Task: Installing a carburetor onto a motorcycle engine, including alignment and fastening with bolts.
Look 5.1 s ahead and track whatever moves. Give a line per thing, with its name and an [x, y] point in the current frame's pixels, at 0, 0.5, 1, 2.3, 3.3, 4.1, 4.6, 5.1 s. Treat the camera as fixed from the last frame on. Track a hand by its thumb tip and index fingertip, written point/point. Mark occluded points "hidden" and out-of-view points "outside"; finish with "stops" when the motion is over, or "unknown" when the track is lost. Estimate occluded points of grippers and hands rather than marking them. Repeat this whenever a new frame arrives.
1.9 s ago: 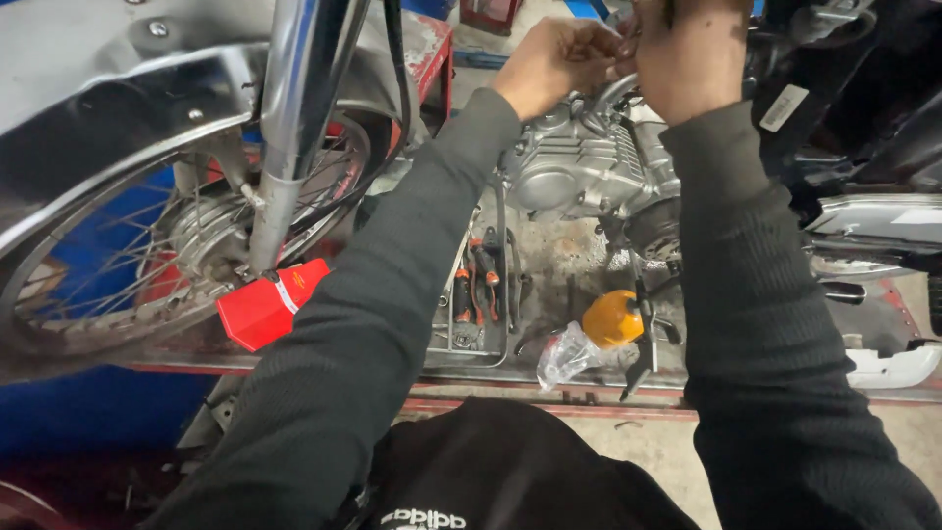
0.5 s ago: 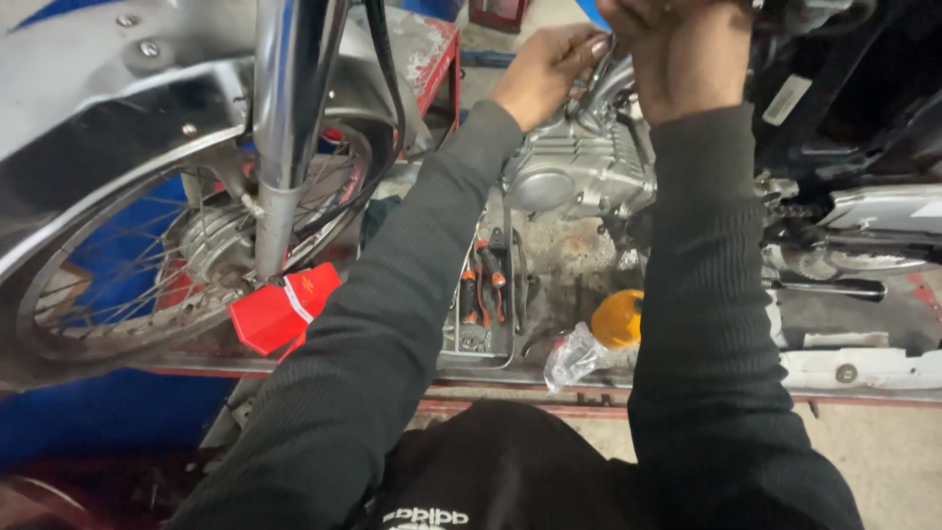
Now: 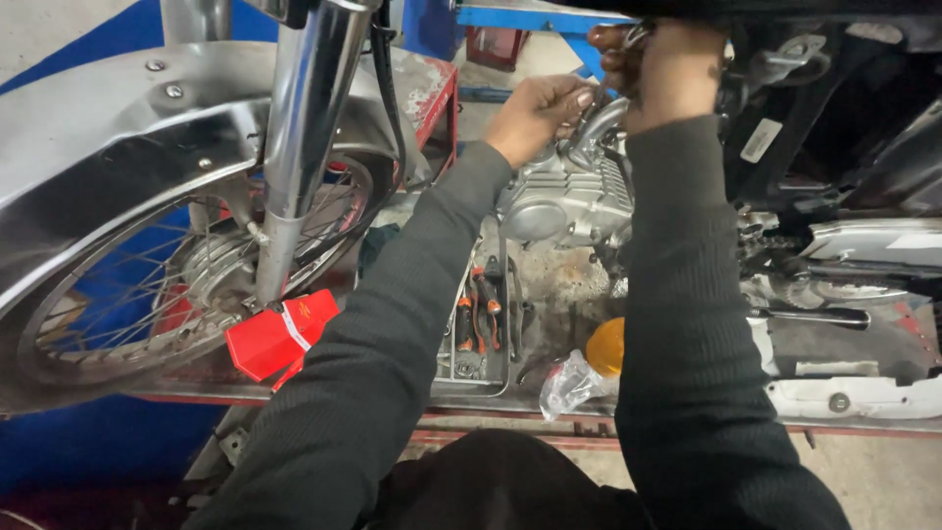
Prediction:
small silver wrench: [624, 47] [612, 60] [599, 74] hidden [606, 52] [601, 39] hidden hidden
left hand: [592, 95]/[605, 105] [603, 97]/[616, 102] [591, 81]/[607, 83] [588, 86]/[602, 85] [597, 97]/[599, 91] [589, 87]/[602, 85] [578, 96]/[593, 96] [594, 85]/[607, 92]
right hand: [660, 6]/[613, 12] [602, 21]/[617, 25] [640, 23]/[634, 16] [628, 59]/[612, 41] [607, 18]/[584, 13] [614, 16]/[585, 22] [609, 40]/[591, 35] [597, 30]/[603, 42]

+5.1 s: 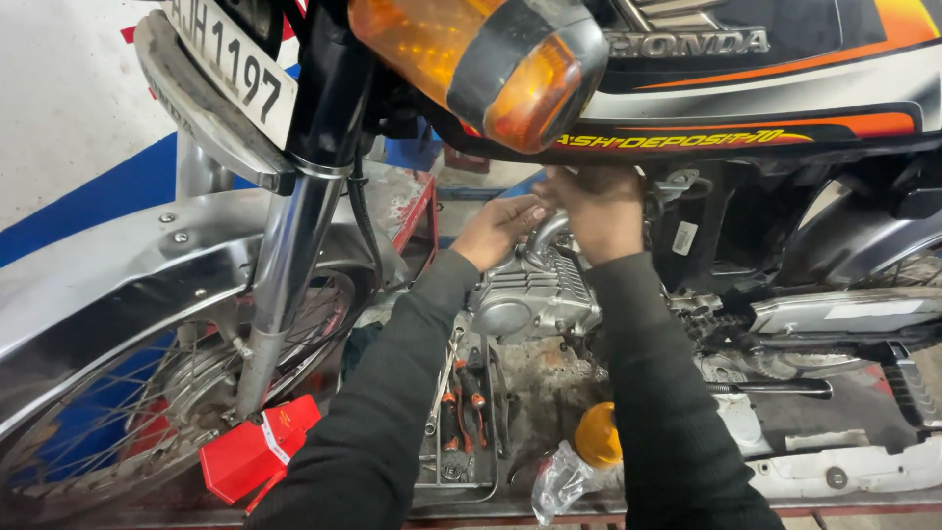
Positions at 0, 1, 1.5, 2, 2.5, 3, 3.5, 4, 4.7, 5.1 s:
left hand: [542, 205]/[555, 208] [536, 202]/[547, 208] [540, 202]/[549, 201] [538, 202]/[549, 205] [542, 206]/[554, 201] [545, 203]/[552, 203] [533, 205]/[540, 213] [560, 223]/[566, 215] [565, 231]/[559, 225] [563, 233]/[563, 222]
right hand: [536, 166]/[543, 174] [558, 184]/[557, 172] [532, 155]/[527, 142] [549, 183]/[531, 175] [565, 164]/[560, 177] [563, 192]/[544, 176] [537, 141]/[547, 152] [552, 172]/[558, 163] [568, 173]/[560, 176] [559, 168]/[565, 175]

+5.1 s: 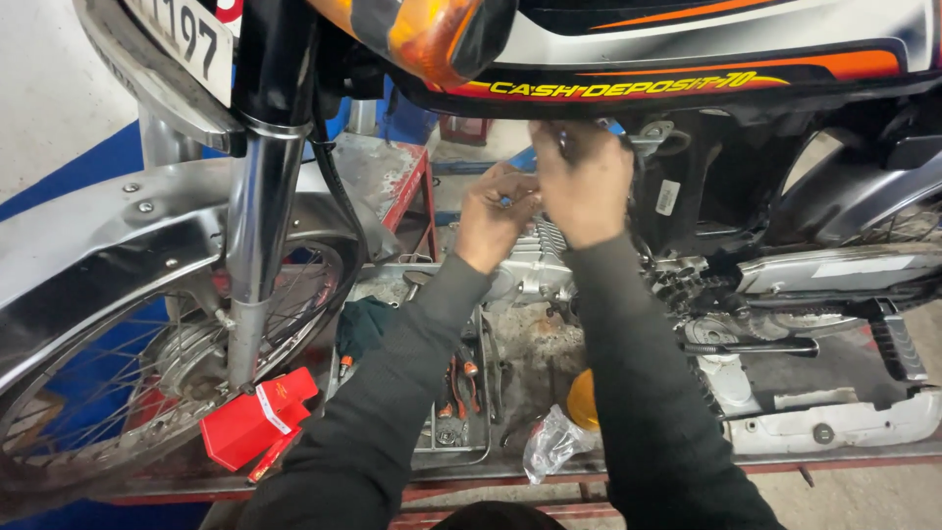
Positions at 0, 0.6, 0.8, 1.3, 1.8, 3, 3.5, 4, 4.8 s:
small silver wrench: [562, 144] [566, 148] [553, 157] [558, 150] [563, 143] [541, 172] [537, 167] [547, 156] [549, 169]
right hand: [533, 123]/[540, 131] [553, 124]/[544, 133] [550, 122]/[545, 115] [545, 122]/[549, 126] [548, 128]/[545, 134] [548, 145]/[531, 139] [553, 135]/[529, 134] [566, 129]/[550, 131] [545, 167]/[536, 145]

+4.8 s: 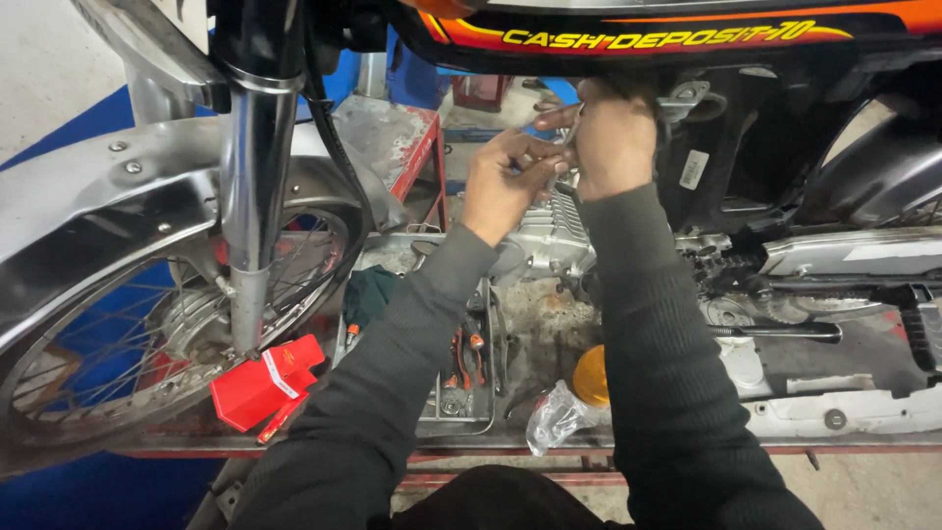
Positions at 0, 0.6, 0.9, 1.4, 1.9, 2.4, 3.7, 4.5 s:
small silver wrench: [571, 132] [557, 136] [566, 134] [544, 123] [563, 136] [558, 107] [500, 146] [514, 156]
left hand: [565, 161]/[560, 162] [556, 163]/[556, 160] [561, 164]/[555, 163] [537, 163]/[535, 169] [562, 163]/[562, 165] [548, 169]/[546, 175] [469, 168]/[480, 150] [499, 185]/[501, 168]
right hand: [567, 130]/[558, 106] [564, 89]/[570, 92] [570, 103]/[592, 107] [530, 111]/[564, 122] [584, 108]/[542, 102] [530, 113]/[532, 120] [519, 152]/[525, 154] [532, 153]/[526, 160]

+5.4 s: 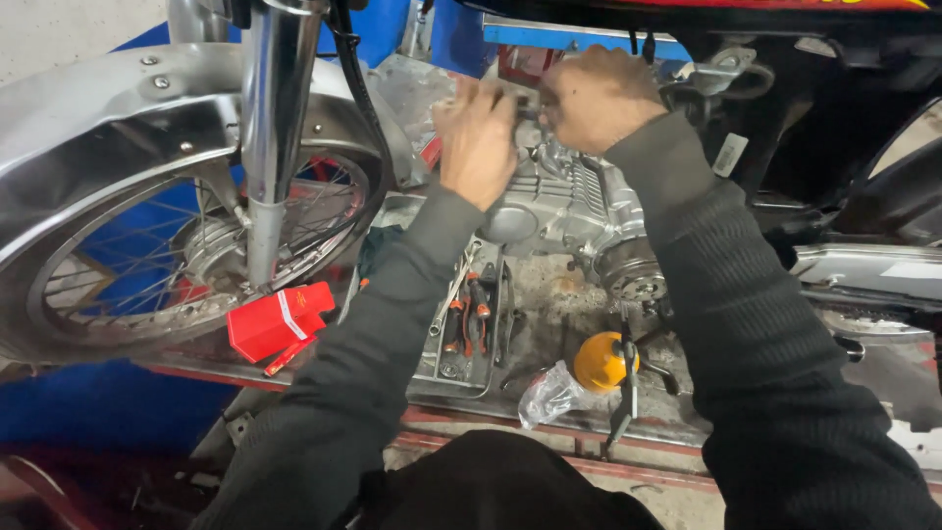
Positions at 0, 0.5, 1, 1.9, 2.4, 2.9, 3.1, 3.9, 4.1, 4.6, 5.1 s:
small silver wrench: [527, 106] [554, 153] [559, 150] [570, 154] [559, 153] [560, 152] [559, 151] [505, 283] [434, 327] [421, 327] hidden
left hand: [502, 124]/[518, 102] [526, 177]/[539, 166] [531, 174]/[549, 145] [570, 186]/[569, 155] [528, 181]/[548, 164] [528, 157]/[547, 151] [530, 157]/[546, 150] [490, 282]/[490, 280] [423, 336]/[424, 331] [540, 349]/[555, 311] [659, 54]/[639, 59]
right hand: [554, 111]/[560, 111] [570, 147]/[566, 152] [573, 140]/[566, 146] [590, 134]/[580, 151] [582, 135]/[586, 139] [569, 144]/[587, 142] [574, 142]/[590, 141] [541, 299]/[542, 285] [517, 373]/[514, 365] [629, 294]/[557, 269] [641, 276]/[620, 277]

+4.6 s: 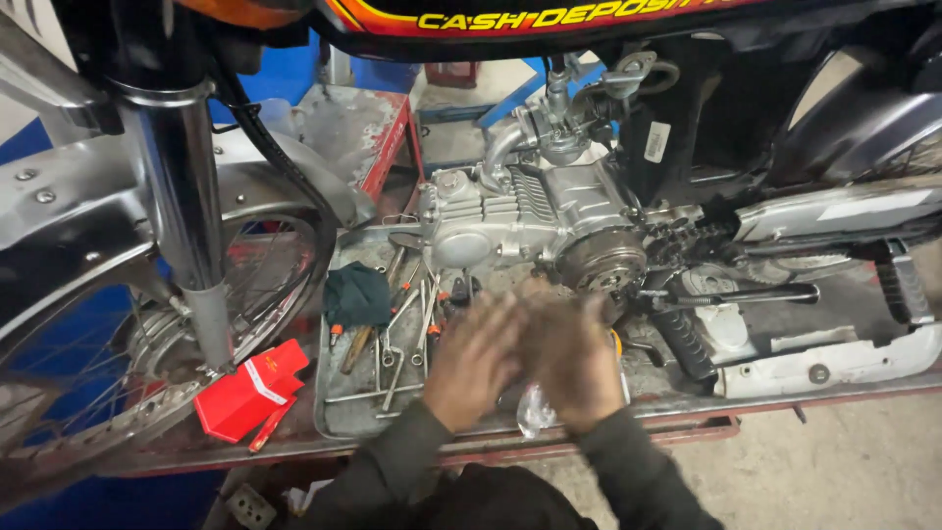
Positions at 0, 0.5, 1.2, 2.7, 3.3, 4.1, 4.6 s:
left hand: [519, 370]/[526, 328] [567, 63]/[550, 70] [544, 70]/[535, 83] [531, 60]/[523, 55] [539, 73]/[526, 68] [550, 70]/[537, 75] [559, 48]/[553, 43]
right hand: [592, 301]/[518, 288] [598, 288]/[579, 292] [576, 110]/[596, 95] [563, 73]/[571, 72] [564, 87]/[577, 84] [557, 74]/[576, 76] [558, 83]/[573, 73]

